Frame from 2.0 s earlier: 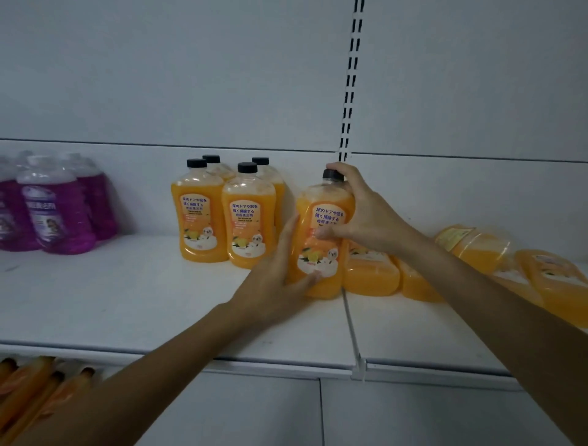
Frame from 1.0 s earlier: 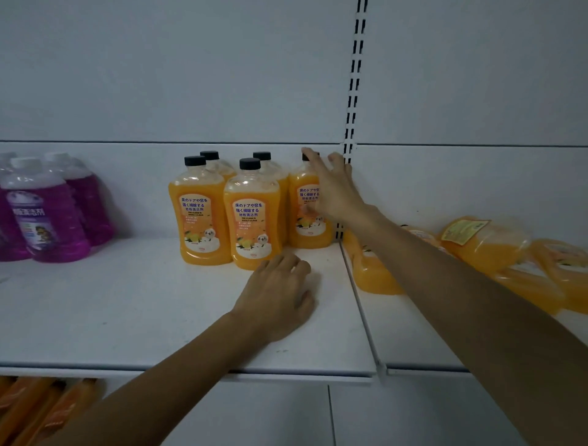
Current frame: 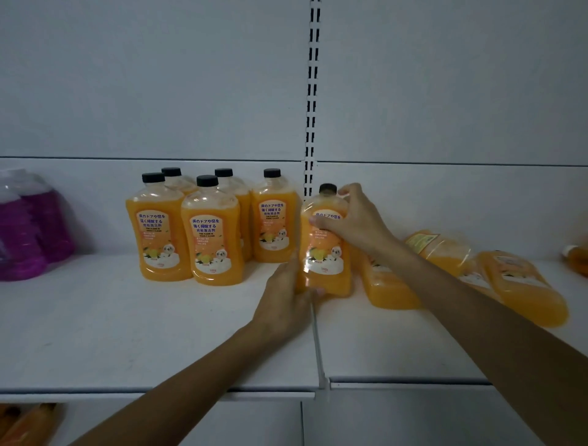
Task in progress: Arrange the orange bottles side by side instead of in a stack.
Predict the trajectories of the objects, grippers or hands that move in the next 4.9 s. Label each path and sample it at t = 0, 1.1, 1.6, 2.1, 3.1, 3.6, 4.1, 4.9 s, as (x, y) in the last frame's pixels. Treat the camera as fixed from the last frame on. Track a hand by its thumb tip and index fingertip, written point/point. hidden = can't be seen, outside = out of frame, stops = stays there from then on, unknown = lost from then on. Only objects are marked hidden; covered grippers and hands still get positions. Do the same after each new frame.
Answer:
orange bottle with black cap: (325, 244) (269, 229) stops
orange bottle with black cap: (439, 252) (439, 252) (439, 252) (439, 255) (347, 239) (345, 240) (333, 222) (332, 218)
left hand: (325, 284)/(313, 246) (266, 294)/(252, 292) (346, 271)/(343, 256) (480, 271)/(436, 226) (331, 271)/(318, 256) (280, 273)/(264, 285) (245, 275)/(236, 279) (282, 283)/(277, 282)
right hand: (309, 216)/(335, 187) (262, 234)/(267, 172) (321, 211)/(340, 170) (420, 229)/(430, 241) (333, 215)/(343, 178) (325, 236)/(331, 176) (321, 220)/(329, 170) (317, 212)/(330, 167)

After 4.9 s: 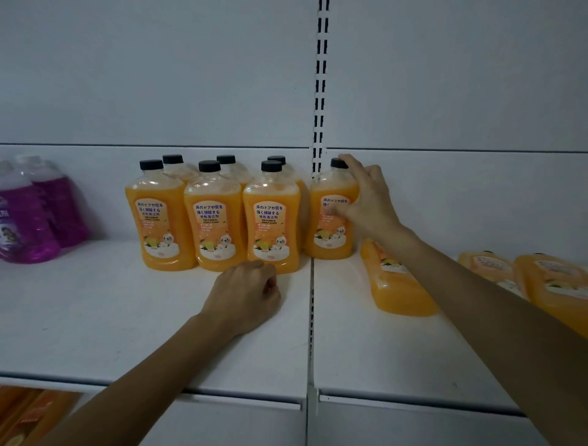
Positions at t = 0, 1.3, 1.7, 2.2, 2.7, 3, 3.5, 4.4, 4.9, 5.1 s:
orange bottle with black cap: (333, 211) (330, 188) stops
orange bottle with black cap: (397, 279) (396, 262) (370, 259) (338, 229) (337, 225) stops
orange bottle with black cap: (492, 274) (492, 274) (492, 274) (492, 274) (492, 274) (492, 274) (490, 295) (429, 233) (389, 217) (392, 217)
left hand: (282, 279)/(277, 278) (418, 302)/(373, 233) (375, 309)/(351, 239) (338, 310)/(321, 295) (346, 307)/(333, 285) (440, 280)/(412, 265) (522, 290)/(460, 286) (437, 314)/(396, 296) stops
right hand: (324, 204)/(340, 154) (363, 225)/(410, 175) (363, 255)/(379, 173) (333, 226)/(341, 164) (335, 225)/(345, 159) (436, 214)/(445, 171) (481, 256)/(478, 256) (422, 243)/(422, 185) (388, 224)/(392, 172) (393, 230)/(399, 173)

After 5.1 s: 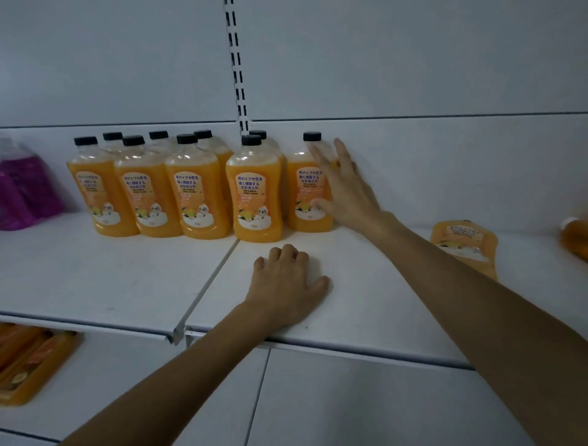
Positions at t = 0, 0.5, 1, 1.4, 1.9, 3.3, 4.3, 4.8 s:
orange bottle with black cap: (465, 246) (465, 246) (449, 259) (440, 232) (318, 208) hidden hidden (305, 196)
orange bottle with white cap: outside outside outside outside outside outside outside (569, 197)
orange bottle with white cap: outside outside outside outside outside outside outside (560, 244)
orange bottle with white cap: outside outside outside outside outside outside outside (532, 284)
left hand: (329, 273)/(306, 259) (435, 241)/(400, 226) (441, 234)/(418, 246) (439, 268)/(414, 239) (308, 263)/(287, 266) outside outside outside/(560, 198)
right hand: (312, 199)/(312, 142) (443, 201)/(470, 193) (426, 217)/(440, 225) (407, 215)/(422, 160) (316, 223)/(309, 157) outside outside outside

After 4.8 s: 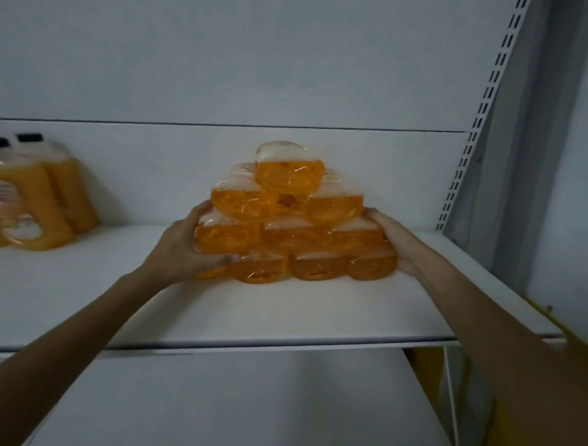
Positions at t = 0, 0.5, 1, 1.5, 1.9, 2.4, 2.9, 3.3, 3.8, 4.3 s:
orange bottle with white cap: (288, 167) (216, 166) (224, 168) (269, 93) (428, 192) (447, 207) (443, 200) (449, 193) stops
orange bottle with white cap: (333, 199) (249, 197) (252, 193) (252, 193) (252, 193) (252, 193) (252, 193) (252, 193) (257, 175) (413, 188)
orange bottle with white cap: (354, 237) (276, 232) (278, 223) stops
orange bottle with white cap: (371, 264) (302, 259) (302, 250) stops
orange bottle with white cap: (243, 195) (161, 193) (164, 187) stops
orange bottle with white cap: (294, 235) (211, 229) (211, 223) stops
orange bottle with white cap: (227, 234) (140, 226) stops
orange bottle with white cap: (210, 269) (118, 262) (114, 259) stops
orange bottle with white cap: (260, 267) (179, 262) stops
orange bottle with white cap: (318, 265) (241, 261) (247, 259) stops
left hand: (239, 257)/(223, 196) (118, 243)/(125, 175) (176, 150)/(180, 183) (249, 80)/(238, 39) (445, 222)/(419, 171) (437, 259)/(413, 247) (434, 254)/(422, 242) (287, 172)/(265, 154) (274, 201)/(243, 150) (428, 244)/(388, 163)
right hand: (356, 207)/(342, 223) (276, 198)/(276, 214) (203, 131)/(217, 168) (272, 53)/(292, 48) (430, 186)/(441, 128) (443, 211)/(452, 161) (438, 203)/(449, 153) (304, 163)/(309, 154) (252, 144)/(257, 153) (405, 177)/(414, 109)

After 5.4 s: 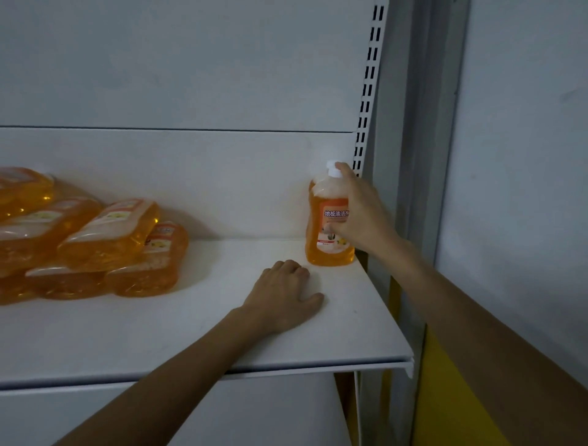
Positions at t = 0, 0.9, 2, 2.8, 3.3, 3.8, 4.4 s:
orange bottle with white cap: (110, 235) (115, 227) (258, 234) (273, 210) (258, 198) stops
orange bottle with white cap: (149, 262) (149, 262) (149, 262) (149, 262) (149, 262) (156, 244) (202, 240)
left hand: (324, 293)/(308, 274) (118, 239)/(105, 207) (282, 285)/(245, 217) (275, 280)/(255, 265) (189, 261)/(157, 223) (182, 263)/(136, 212) (232, 290)/(195, 249)
right hand: (320, 225)/(336, 164) (103, 197)/(133, 214) (256, 235)/(254, 165) (285, 204)/(272, 154) (170, 207)/(195, 201) (150, 223)/(179, 206) (189, 237)/(188, 167)

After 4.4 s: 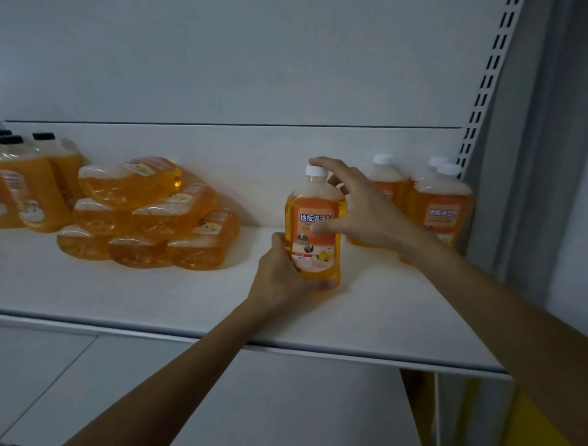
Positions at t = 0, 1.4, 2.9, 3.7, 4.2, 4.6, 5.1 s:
orange bottle with white cap: (314, 228) (374, 213) stops
orange bottle with white cap: (130, 181) (130, 181) (230, 172) (310, 207) (315, 199) (310, 198) (310, 198)
left hand: (336, 277)/(300, 236) (329, 256)/(328, 244) (244, 224)/(215, 150) (302, 269)/(292, 253) (302, 268)/(295, 253) (230, 214)/(234, 200) (194, 221)/(176, 182)
right hand: (305, 224)/(309, 159) (354, 190)/(370, 132) (222, 166)/(251, 96) (312, 214)/(311, 150) (318, 206)/(318, 146) (268, 189)/(263, 133) (178, 180)/(196, 200)

